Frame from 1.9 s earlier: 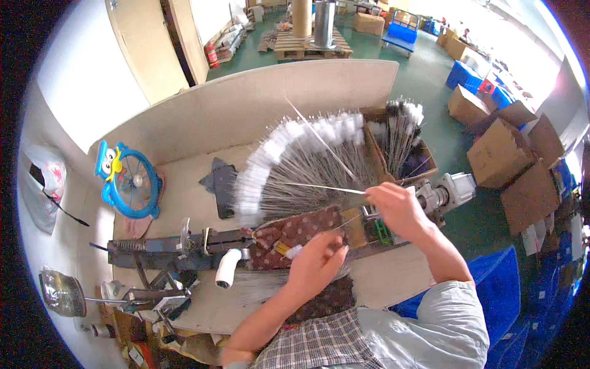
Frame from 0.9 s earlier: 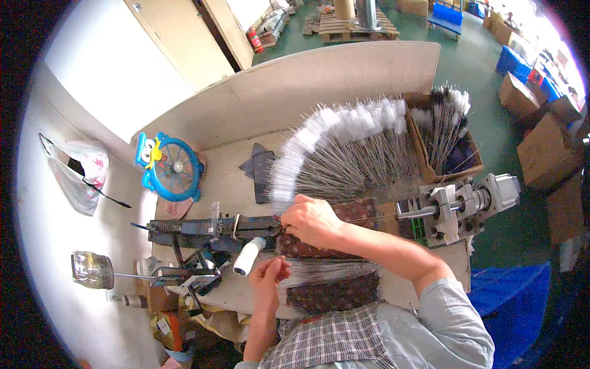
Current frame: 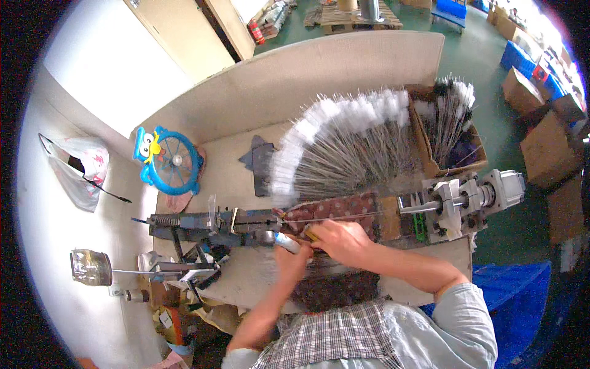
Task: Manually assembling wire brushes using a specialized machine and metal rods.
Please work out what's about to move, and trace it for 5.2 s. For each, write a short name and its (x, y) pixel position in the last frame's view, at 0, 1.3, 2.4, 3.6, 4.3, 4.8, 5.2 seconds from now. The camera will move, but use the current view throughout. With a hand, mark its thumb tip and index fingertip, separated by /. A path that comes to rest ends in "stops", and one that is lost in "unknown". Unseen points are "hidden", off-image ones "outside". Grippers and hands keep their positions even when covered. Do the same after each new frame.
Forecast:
yellow bristle clip: (312, 236) (327, 217) (310, 221) (306, 219) (309, 217) hidden hidden
left hand: (305, 241)/(300, 238) (314, 228)/(321, 226) (292, 222)/(310, 225) (296, 224)/(298, 221) (301, 224)/(299, 222) stops
right hand: (319, 242)/(321, 238) (339, 220)/(336, 208) (307, 218)/(310, 212) (309, 230)/(300, 216) (316, 228)/(310, 216) (310, 228)/(303, 216) (312, 230)/(307, 219)

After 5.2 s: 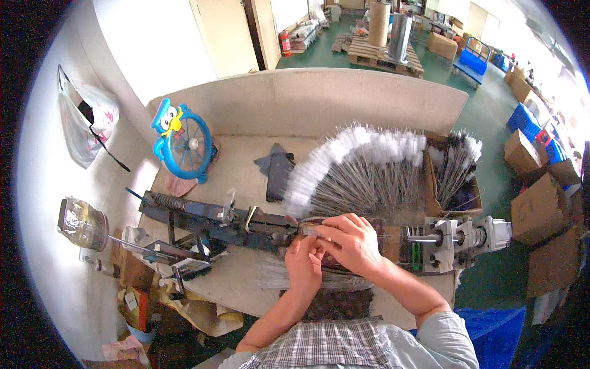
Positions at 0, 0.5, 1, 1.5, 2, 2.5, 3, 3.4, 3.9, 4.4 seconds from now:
white lever handle: (305, 252) (305, 252) (305, 252) (305, 252) (305, 252) (308, 257) (264, 248) stops
wire brush rod: (352, 235) (352, 235) (352, 235) (352, 235) (352, 235) (352, 235) (365, 237) hidden hidden hidden
thin metal wire rod: hidden hidden hidden hidden hidden hidden hidden (382, 231) (346, 235) (358, 235)
left hand: (311, 236)/(310, 236) (309, 236)/(309, 232) (281, 236)/(309, 230) (237, 267)/(245, 262) (168, 285)/(175, 283) (313, 256)/(312, 254) (295, 274)/(315, 288) (373, 237)/(372, 233) (335, 218)/(338, 205) (249, 248)/(275, 253)
right hand: (323, 243)/(321, 231) (326, 241)/(324, 230) (340, 247)/(338, 241) (350, 279)/(344, 271) (366, 270)/(367, 266) (370, 278)/(364, 273) (421, 238)/(417, 233) (412, 222)/(408, 217) (367, 238)/(366, 234) (302, 232)/(304, 230)

